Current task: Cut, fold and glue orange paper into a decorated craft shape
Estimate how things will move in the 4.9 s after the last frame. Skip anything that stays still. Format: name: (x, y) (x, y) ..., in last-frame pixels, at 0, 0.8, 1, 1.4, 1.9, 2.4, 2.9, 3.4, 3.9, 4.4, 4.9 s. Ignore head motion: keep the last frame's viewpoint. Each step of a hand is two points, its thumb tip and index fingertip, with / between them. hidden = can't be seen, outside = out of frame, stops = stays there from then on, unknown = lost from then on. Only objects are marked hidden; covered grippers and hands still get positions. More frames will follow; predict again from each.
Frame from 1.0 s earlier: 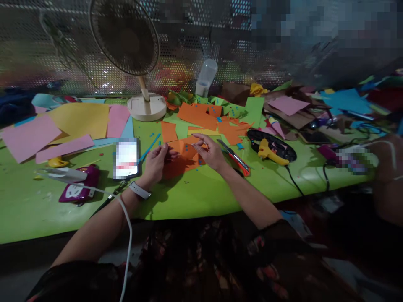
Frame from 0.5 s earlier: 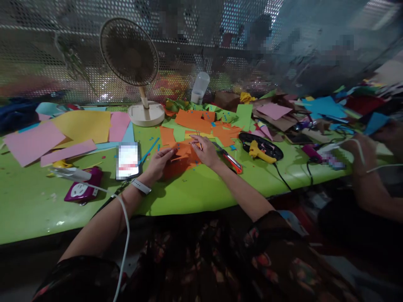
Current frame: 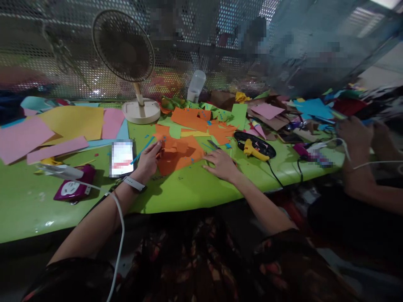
yellow hot glue gun: (252, 149) (252, 146) (257, 136) (195, 141) (185, 146) stops
dark pen: (198, 146) (202, 159) stops
right hand: (203, 165)/(202, 158) (254, 152)/(256, 147) (248, 141)/(248, 137) (190, 150)/(192, 152) (181, 154)/(181, 152) stops

